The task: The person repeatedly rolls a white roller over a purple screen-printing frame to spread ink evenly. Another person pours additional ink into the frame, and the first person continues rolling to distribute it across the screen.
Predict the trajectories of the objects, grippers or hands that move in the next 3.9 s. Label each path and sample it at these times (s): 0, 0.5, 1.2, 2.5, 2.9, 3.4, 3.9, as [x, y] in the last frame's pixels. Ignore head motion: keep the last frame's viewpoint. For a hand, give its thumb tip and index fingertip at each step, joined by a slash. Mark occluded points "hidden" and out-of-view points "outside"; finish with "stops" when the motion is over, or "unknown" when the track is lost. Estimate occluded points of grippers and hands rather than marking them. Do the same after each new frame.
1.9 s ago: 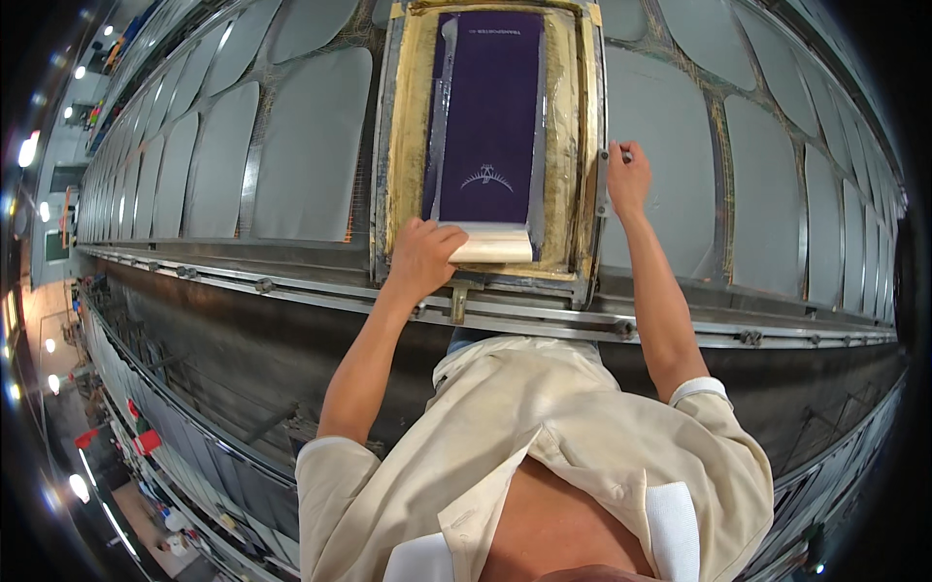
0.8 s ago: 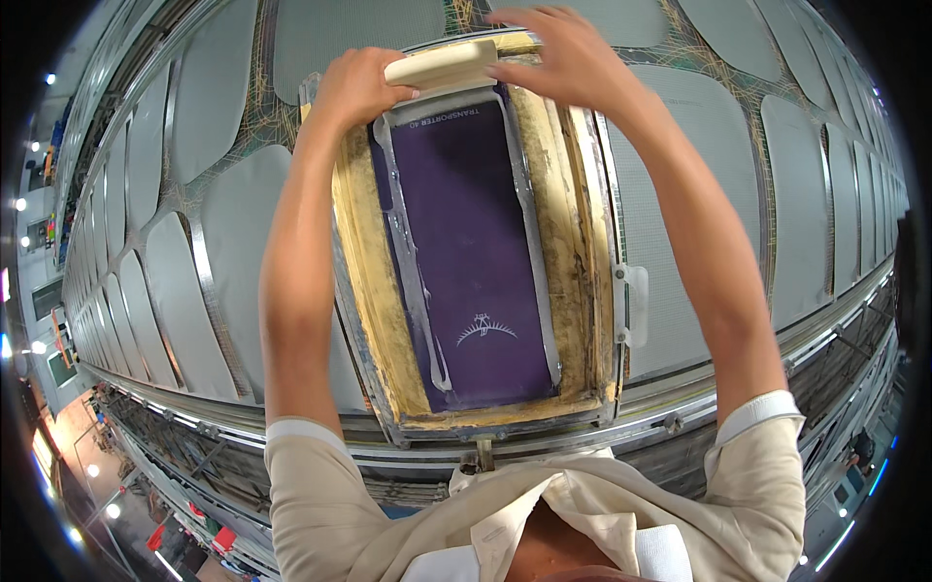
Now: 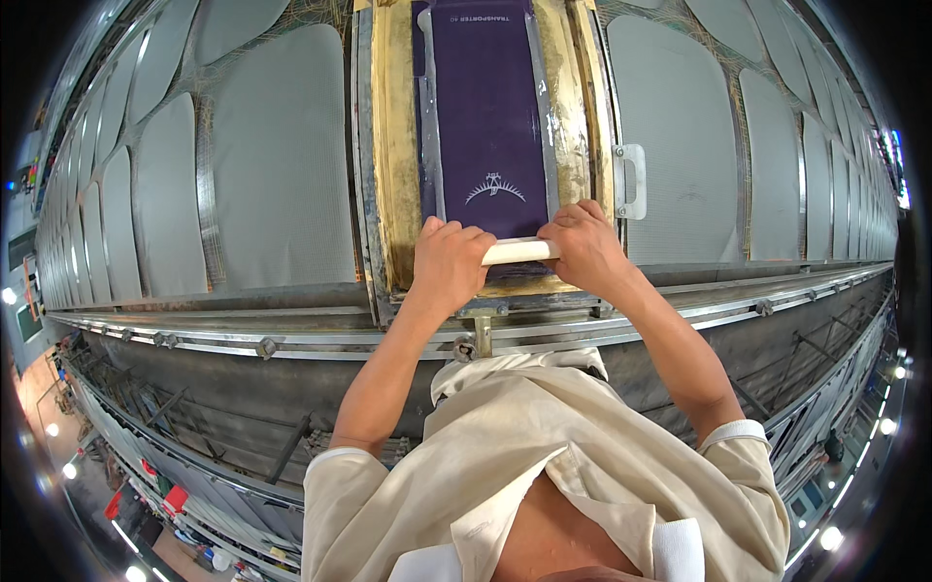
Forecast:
wooden-handled squeegee: [518, 252] outside [513, 209] [343, 242] [332, 297] [308, 195] [302, 55]
purple screen-printing frame: [485, 124] [485, 124] [485, 124] [334, 141] [329, 161] [322, 164] [322, 164]
left hand: [482, 254]/[487, 241] [458, 4]/outside [480, 218]/[482, 208] [325, 258]/[322, 249] [305, 314]/[307, 294] [278, 212]/[292, 188] [288, 74]/[292, 64]
right hand: [544, 248]/[544, 235] [508, 6]/outside [535, 221]/[546, 199] [473, 113]/[479, 121] [479, 137]/[485, 129] [516, 245]/[530, 225] [577, 332]/[580, 327]

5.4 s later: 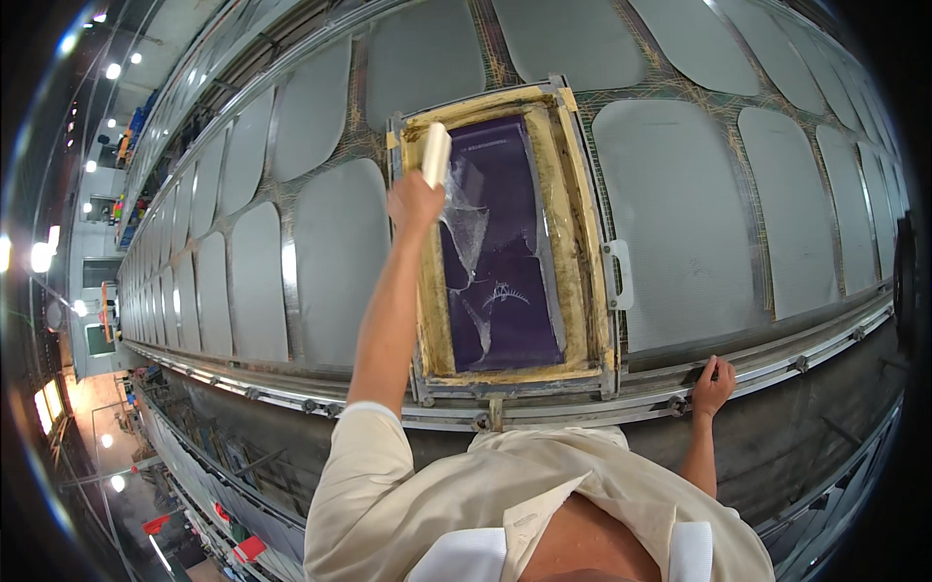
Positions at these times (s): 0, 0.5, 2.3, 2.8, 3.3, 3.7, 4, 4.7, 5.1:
wooden-handled squeegee: [434, 160] [489, 179] [479, 105] [508, 266] [518, 335] [490, 342] [367, 360] [349, 271] [334, 165]
purple screen-printing frame: [498, 240] [498, 240] [498, 240] [498, 240] [500, 238] [476, 237] [367, 252] [375, 262] [354, 267]
left hand: [436, 190]/[423, 186] [463, 184]/[466, 179] [468, 121]/[463, 109] [489, 277]/[488, 267] [485, 344]/[492, 329] [457, 352]/[464, 337] [349, 367]/[350, 358] [326, 281]/[332, 265] [322, 177]/[322, 166]
right hand: [714, 356]/[714, 360] [700, 249]/[699, 241] [503, 115]/[506, 107] [535, 271]/[536, 258] [628, 226]/[635, 227] [608, 220]/[612, 229] [465, 242]/[477, 242] [442, 253]/[459, 248] [343, 173]/[347, 153]

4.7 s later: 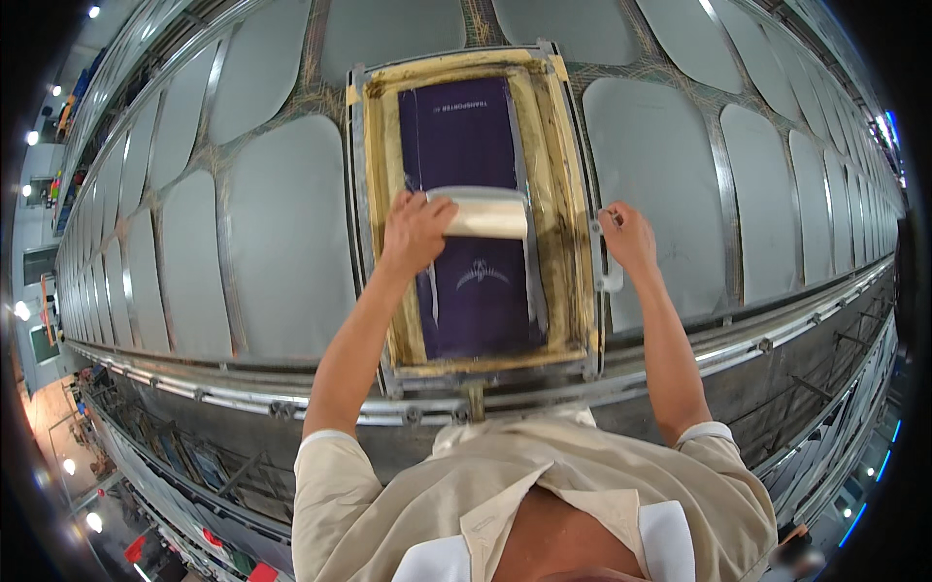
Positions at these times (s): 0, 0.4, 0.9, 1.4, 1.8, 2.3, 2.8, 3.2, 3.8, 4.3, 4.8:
wooden-handled squeegee: [479, 217] [467, 76] [472, 140] [495, 294] [461, 69] [476, 135] [502, 314] [508, 322] [318, 355] [310, 313] [289, 115]
purple screen-printing frame: [472, 211] [471, 212] [471, 212] [471, 212] [471, 212] [471, 212] [471, 212] [482, 207] [297, 236] stops
left hand: [432, 230]/[453, 207] [439, 87]/[440, 74] [450, 154]/[448, 140] [462, 301]/[467, 296] [441, 84]/[437, 70] [454, 151]/[449, 139] [473, 323]/[472, 312] [463, 335]/[470, 320] [294, 362]/[297, 352] [287, 321]/[290, 309] [278, 133]/[276, 117]
right hand: [599, 206]/[606, 203] [490, 87]/[490, 65] [497, 151]/[502, 140] [520, 301]/[527, 289] [482, 81]/[487, 68] [500, 147]/[503, 134] [540, 256]/[556, 219] [627, 189]/[628, 193] [413, 211]/[421, 218] [416, 223]/[428, 225] [304, 121]/[309, 92]

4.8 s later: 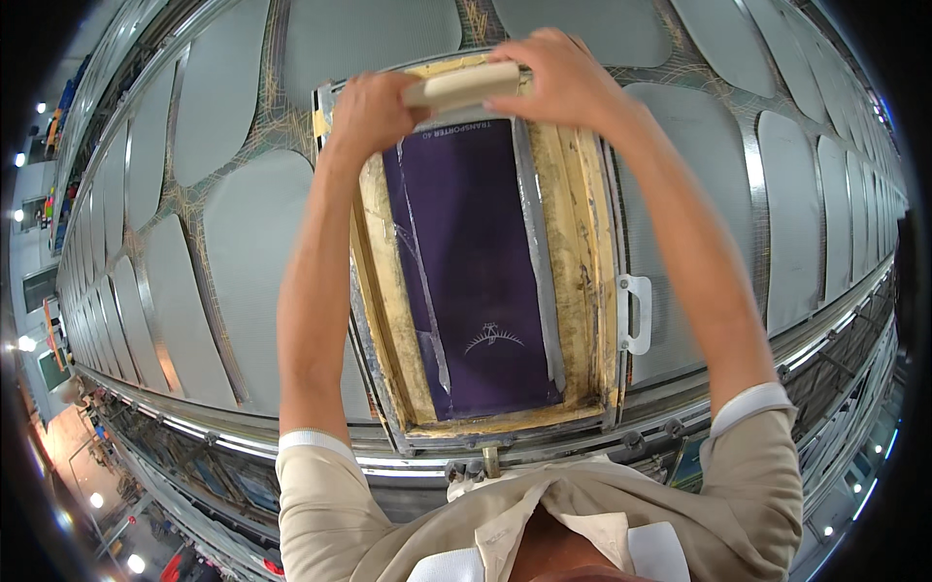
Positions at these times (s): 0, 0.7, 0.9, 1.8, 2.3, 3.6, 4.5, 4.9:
wooden-handled squeegee: [460, 87] [506, 368] [506, 361] [472, 161] [514, 382] [321, 423] [249, 146] [273, 243]
purple screen-printing frame: [473, 259] [473, 259] [473, 259] [473, 259] [473, 259] [293, 295] [298, 285] [298, 285]
left hand: [432, 111]/[424, 87] [474, 377]/[478, 369] [474, 370]/[475, 363] [448, 187]/[441, 162] [478, 387]/[483, 379] [301, 427]/[302, 424] [239, 168]/[234, 150] [257, 262]/[250, 250]
right hand: [501, 101]/[500, 61] [535, 369]/[539, 358] [535, 363]/[538, 352] [504, 182]/[512, 162] [542, 350]/[553, 312] [403, 268]/[418, 273] [265, 156]/[275, 135] [300, 253]/[304, 236]

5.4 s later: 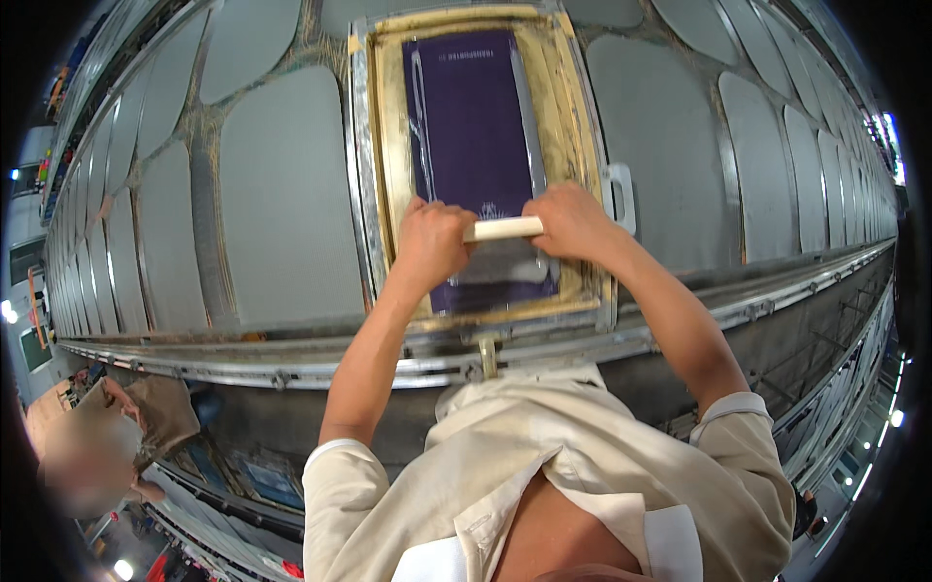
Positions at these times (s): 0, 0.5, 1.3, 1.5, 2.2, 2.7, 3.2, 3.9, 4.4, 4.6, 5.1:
wooden-handled squeegee: [504, 230] [467, 25] [506, 269] [521, 271] [406, 267] [408, 305] [380, 87] [396, 252] [428, 286] [421, 283] [416, 297]
purple screen-printing frame: [473, 160] [473, 160] [473, 160] [488, 149] [392, 158] [399, 170] stops
left hand: [471, 240]/[469, 229] [447, 39]/[441, 26] [473, 282]/[475, 270] [477, 279]/[482, 269] [380, 280]/[380, 263] [374, 318]/[384, 297] [350, 99]/[359, 84] [369, 263]/[369, 250] [412, 298]/[408, 286] [394, 322]/[377, 310] [391, 353]/[386, 346]
right hand: [535, 236]/[534, 224] [493, 43]/[498, 33] [535, 238]/[541, 208] [619, 150]/[627, 155] [521, 140]/[529, 142] [527, 142]/[538, 143] [611, 214]/[612, 208] [639, 285]/[639, 278] [446, 297]/[430, 278] [455, 294]/[452, 280] [448, 302]/[443, 289]

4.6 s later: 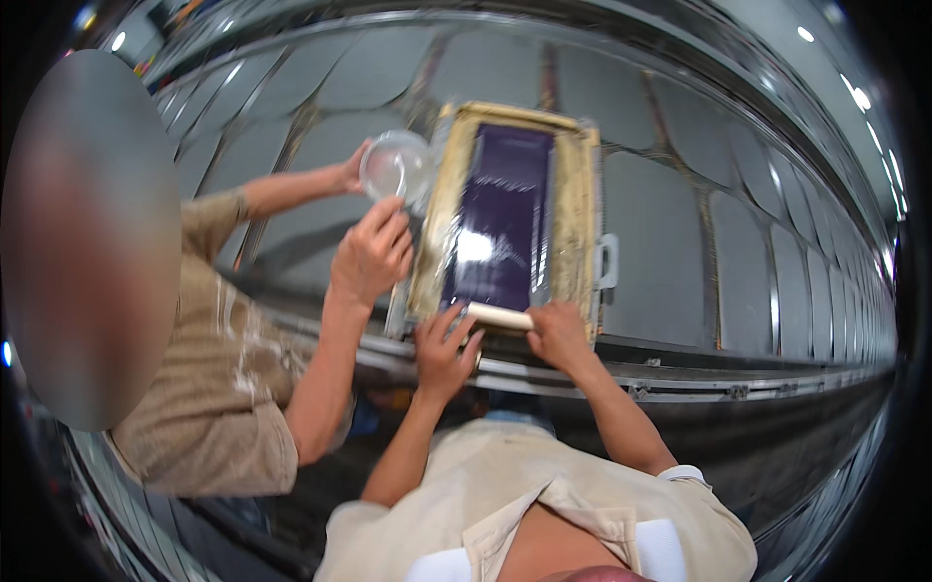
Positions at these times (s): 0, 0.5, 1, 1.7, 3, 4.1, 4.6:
wooden-handled squeegee: [504, 317] [498, 325] [496, 323] [492, 323] [497, 330] [558, 144] [549, 147]
clear plastic ink cup: [398, 167] [398, 167] [398, 167] [398, 167] [497, 144] [493, 124] [489, 104]
left hand: [478, 336]/[473, 318] [459, 368]/[456, 360] [449, 381]/[446, 374] [424, 198]/[441, 164] [470, 161]/[497, 122] [473, 153]/[478, 105] [488, 139]/[475, 103]
right hand: [529, 334]/[532, 321] [524, 338]/[524, 325] [521, 338]/[523, 327] [518, 341]/[519, 329] [520, 345]/[519, 330] [557, 162]/[571, 151] [552, 170]/[563, 164]

